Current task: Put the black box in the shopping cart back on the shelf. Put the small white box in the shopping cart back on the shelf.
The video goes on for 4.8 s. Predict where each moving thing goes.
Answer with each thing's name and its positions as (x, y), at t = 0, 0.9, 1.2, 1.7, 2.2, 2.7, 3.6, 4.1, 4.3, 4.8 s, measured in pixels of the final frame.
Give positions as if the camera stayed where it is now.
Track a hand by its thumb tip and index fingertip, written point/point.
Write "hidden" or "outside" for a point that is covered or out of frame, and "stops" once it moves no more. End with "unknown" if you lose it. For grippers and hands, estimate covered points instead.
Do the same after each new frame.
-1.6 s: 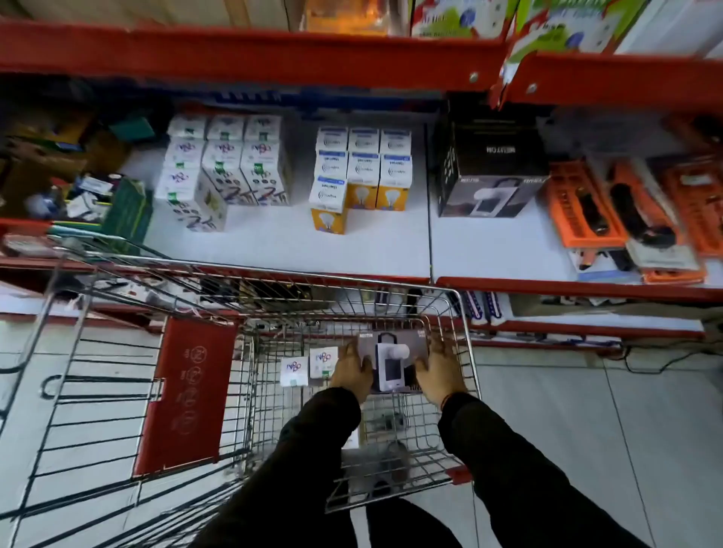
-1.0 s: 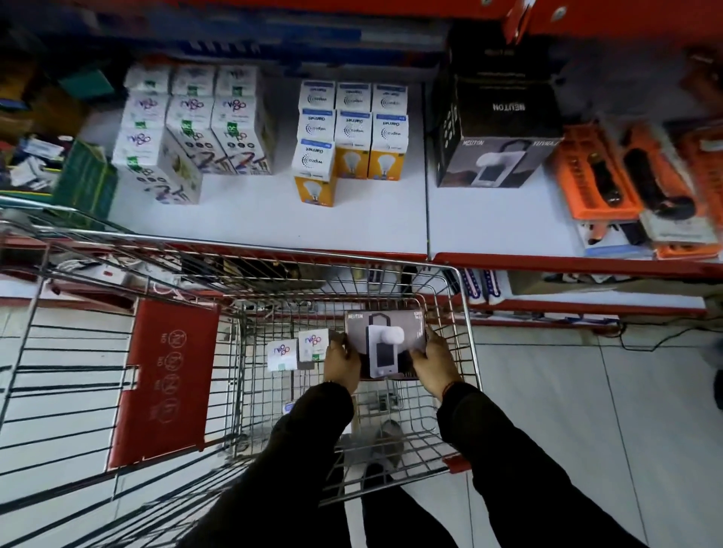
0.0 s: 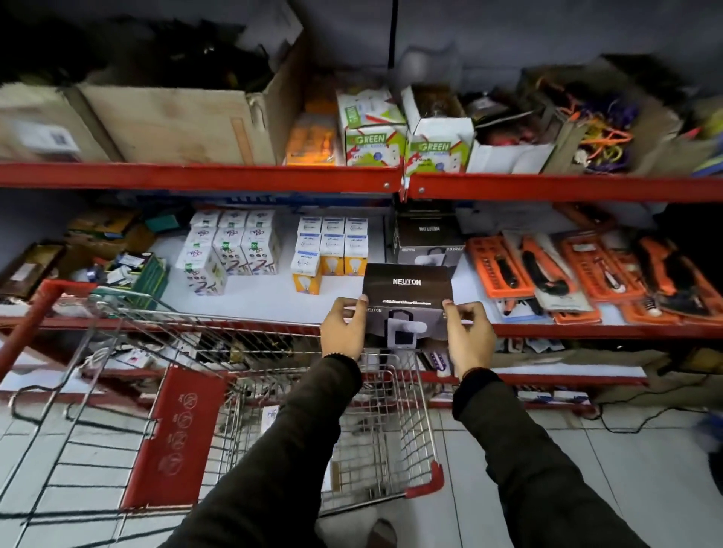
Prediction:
black Neuton box: (406, 303) (437, 281) stops
small white bulb box: (270, 419) (270, 419) (270, 419) (270, 419) (270, 419) (271, 411) (213, 296) (227, 272) stops
small white bulb box: (300, 401) (300, 401) (300, 401) (300, 401) (300, 401) (297, 405) (247, 295) (250, 271) stops
left hand: (363, 296)/(363, 309) (405, 283)/(400, 288) (398, 286)/(387, 284) (324, 351)/(326, 341) (277, 424)/(278, 391) (262, 415)/(270, 394) (207, 312)/(211, 272) (208, 274)/(228, 252) (211, 273)/(230, 246) (218, 295)/(229, 270)
right hand: (448, 302)/(451, 316) (471, 288)/(471, 291) (472, 289)/(474, 281) (362, 351)/(359, 343) (306, 418)/(305, 382) (299, 423)/(300, 387) (229, 316)/(248, 277) (255, 280)/(251, 253) (256, 272)/(252, 253) (257, 293)/(255, 276)

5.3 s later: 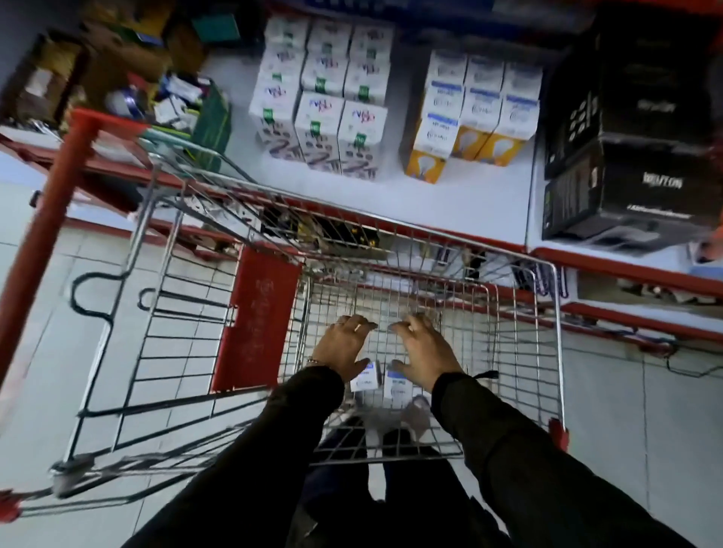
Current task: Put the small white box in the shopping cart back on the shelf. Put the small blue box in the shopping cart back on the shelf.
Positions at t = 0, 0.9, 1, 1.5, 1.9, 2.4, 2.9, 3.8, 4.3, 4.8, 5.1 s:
small blue, white and yellow bulb box: (365, 377) (382, 337) (390, 327) (456, 263) (509, 162) (489, 158) (473, 165) (475, 142) stops
small blue, white and yellow bulb box: (396, 383) (418, 336) (428, 324) (502, 252) (538, 166) (520, 162) (511, 169) (517, 147) stops
left hand: (369, 357)/(373, 321) (375, 354)/(382, 322) (379, 341)/(388, 310) (468, 280)/(454, 235) (483, 172)/(505, 140) (484, 173)/(497, 130) (480, 162)/(461, 197) (477, 138)/(459, 168) (338, 135)/(350, 167) (321, 116)/(326, 147) (324, 108)/(330, 143)
right hand: (393, 363)/(392, 327) (419, 361)/(417, 319) (426, 351)/(428, 308) (487, 275)/(507, 224) (546, 185)/(548, 137) (521, 178)/(525, 131) (518, 170)/(501, 182) (527, 139)/(505, 163) (425, 154)/(415, 173) (362, 126)/(366, 132) (360, 123)/(361, 133)

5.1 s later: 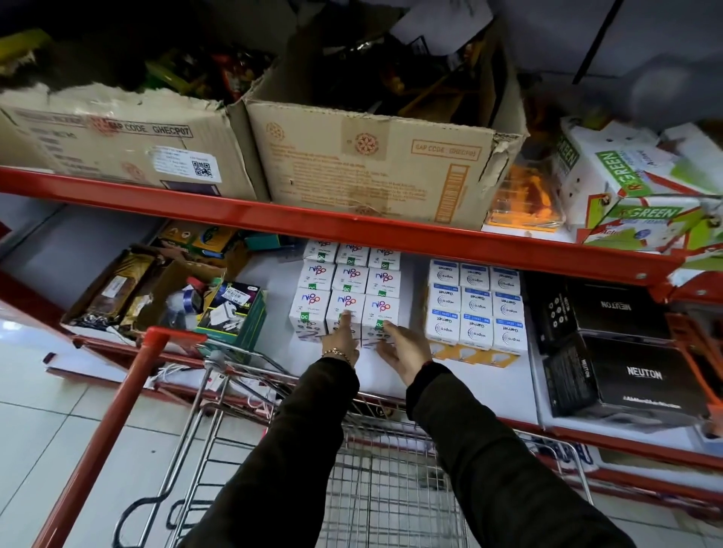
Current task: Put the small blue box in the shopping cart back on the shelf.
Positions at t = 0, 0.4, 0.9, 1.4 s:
black Neuton box: (627, 383) (627, 383) (627, 383) (611, 374)
left hand: (350, 310)/(353, 332) (363, 328)/(359, 348) (543, 382)/(534, 385) (602, 392)/(574, 375)
right hand: (382, 325)/(382, 331) (421, 342)/(424, 343) (647, 397)/(653, 379) (676, 417)/(683, 403)

